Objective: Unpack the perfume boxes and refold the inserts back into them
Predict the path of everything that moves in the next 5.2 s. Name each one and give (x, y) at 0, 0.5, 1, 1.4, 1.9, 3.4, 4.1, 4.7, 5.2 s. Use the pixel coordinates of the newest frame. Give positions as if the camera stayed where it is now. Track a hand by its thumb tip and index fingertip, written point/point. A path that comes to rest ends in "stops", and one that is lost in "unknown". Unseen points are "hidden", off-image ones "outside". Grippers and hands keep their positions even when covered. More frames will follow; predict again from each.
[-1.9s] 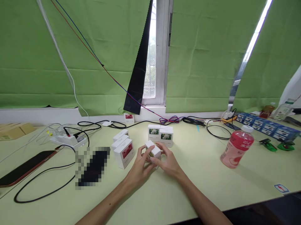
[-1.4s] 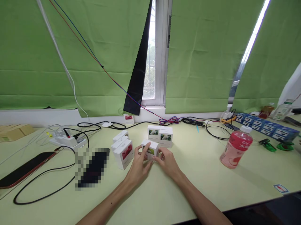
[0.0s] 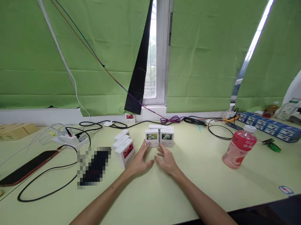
white perfume box with red picture: (126, 153) (126, 153) (126, 153) (126, 153) (126, 153) (126, 153) (128, 150) (130, 146) (137, 145)
white perfume box with yellow flower picture: (120, 142) (120, 142) (120, 142) (120, 142) (120, 142) (122, 141) (121, 141) (124, 139) (131, 138)
white perfume box with yellow flower picture: (121, 135) (121, 135) (121, 135) (121, 135) (121, 135) (122, 134) (121, 135) (123, 134) (130, 133)
left hand: (152, 159)/(150, 143) (151, 158)/(151, 145) (152, 159)/(151, 145) (153, 161)/(152, 145) (153, 162)/(153, 147) (130, 143)/(120, 134) (133, 146)/(115, 136) (136, 147)/(118, 137) (141, 147)/(126, 135)
right hand: (156, 157)/(158, 143) (155, 157)/(157, 144) (156, 157)/(157, 144) (159, 154)/(157, 146) (166, 150)/(163, 147) (164, 139)/(178, 128) (163, 140)/(170, 129) (163, 141)/(169, 132) (161, 142)/(166, 134)

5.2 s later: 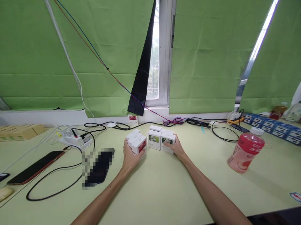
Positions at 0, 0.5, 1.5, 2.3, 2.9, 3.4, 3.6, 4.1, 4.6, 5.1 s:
white perfume box with light green picture: (155, 140) (153, 139) (153, 135) (153, 133) stops
white perfume box with red picture: (140, 146) (143, 147) (149, 147) (151, 148) (151, 148) (151, 148) (151, 148) (151, 148) (152, 146) (151, 145)
white perfume box with yellow flower picture: (135, 139) (138, 140) (143, 140) (146, 141) stops
white perfume box with yellow flower picture: (133, 134) (137, 134) (141, 133) stops
left hand: (144, 148)/(129, 136) (146, 150)/(132, 137) (151, 150)/(138, 136) (146, 144)/(136, 137) (134, 147)/(134, 146) (134, 147)/(134, 146) (134, 147)/(134, 146) (130, 140)/(132, 142) (152, 150)/(145, 161) (151, 150)/(146, 151)
right hand: (164, 143)/(169, 135) (163, 143)/(168, 136) (162, 142)/(167, 134) (168, 137)/(171, 130) (179, 144)/(178, 140) unknown

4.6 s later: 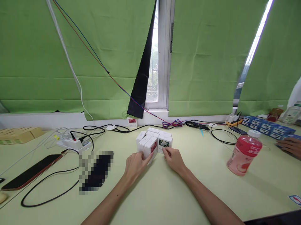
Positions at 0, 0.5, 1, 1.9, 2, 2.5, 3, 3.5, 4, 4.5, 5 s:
white perfume box with red picture: (151, 149) (151, 148) (153, 155) (157, 162) (157, 162) (158, 165) (158, 163) (162, 163) stops
left hand: (151, 153)/(144, 164) (151, 153)/(146, 155) (157, 160)/(152, 166) (153, 153)/(150, 156) (153, 153)/(149, 157) (150, 157)/(148, 157) (150, 151)/(150, 162) (159, 165)/(158, 163) (157, 169)/(156, 164) (159, 171)/(159, 169) (158, 168)/(157, 171)
right hand: (163, 149)/(164, 158) (161, 152)/(161, 155) (159, 153)/(158, 151) (160, 163)/(155, 157) (162, 168)/(156, 157) (170, 175)/(162, 154) (163, 177)/(157, 151) (162, 179)/(157, 154) (162, 180)/(157, 155) (163, 180)/(158, 155) (165, 178)/(161, 156)

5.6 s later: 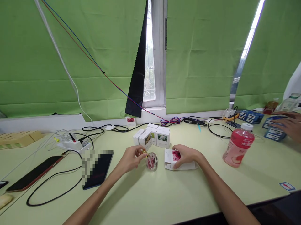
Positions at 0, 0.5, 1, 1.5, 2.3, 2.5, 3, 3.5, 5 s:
white perfume box with red picture: (178, 159) (175, 154) (190, 158) (181, 139) stops
white perfume box with yellow flower picture: (145, 140) (145, 140) (145, 140) (145, 140) (147, 141) (146, 147) (154, 164) (153, 165) (158, 164)
pink glass perfume bottle with gold cap: (151, 161) (153, 146) (154, 150) (154, 150) (155, 152) (157, 149) (160, 141) (162, 145) (162, 145)
white cardboard insert: hidden hidden (140, 151) (127, 150) stops
left hand: (149, 153)/(147, 153) (159, 148)/(157, 142) (130, 153)/(128, 149) (116, 142)/(115, 141) (147, 137)/(146, 137) (147, 143)/(144, 143) (153, 158)/(151, 158) (154, 162)/(146, 167) (154, 162)/(148, 162)
right hand: (175, 170)/(173, 153) (171, 164)/(170, 148) (186, 164)/(183, 149) (179, 132)/(182, 127) (152, 150)/(152, 141) (155, 147)/(158, 143) (159, 141)/(161, 135) (157, 188)/(156, 158) (169, 164)/(172, 162)

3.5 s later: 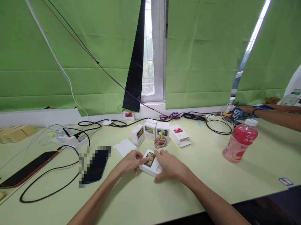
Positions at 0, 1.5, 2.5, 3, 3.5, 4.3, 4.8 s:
left hand: (152, 159)/(144, 164) (152, 159)/(146, 159) (143, 147)/(144, 158) (143, 154)/(145, 159) (148, 163)/(149, 156) (144, 169)/(148, 164) (151, 172)/(152, 171)
right hand: (156, 185)/(154, 155) (167, 160)/(171, 158) (169, 159)/(173, 157) (175, 161)/(176, 159) (151, 179)/(146, 153) (154, 181)/(149, 155) (155, 182)/(150, 157)

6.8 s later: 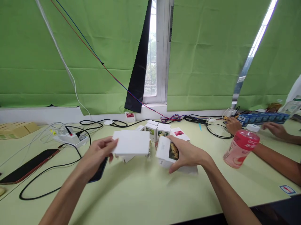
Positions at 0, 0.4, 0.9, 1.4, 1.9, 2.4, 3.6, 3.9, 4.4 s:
white perfume box with yellow flower picture: (172, 154) (184, 131) (179, 137) (177, 136) stops
white perfume box with yellow flower picture: (140, 128) (140, 128) (140, 128) (140, 128) (140, 128) (140, 135) (152, 162) stops
white cardboard insert: (132, 143) (120, 146) (124, 144) (126, 146) (125, 144) (119, 147) stops
left hand: (124, 144)/(119, 149) (114, 145)/(111, 148) (125, 142)/(126, 140) (125, 147)/(127, 141) (125, 145)/(128, 141) (143, 133)/(141, 129) (150, 156)/(148, 154) (151, 161)/(146, 158) (143, 149)/(140, 153)
right hand: (170, 172)/(164, 140) (177, 128)/(185, 121) (174, 135)/(180, 132) (175, 128)/(175, 126) (168, 131)/(171, 126) (141, 154)/(141, 139) (159, 158)/(160, 155) (160, 155)/(166, 156) (169, 158)/(169, 154)

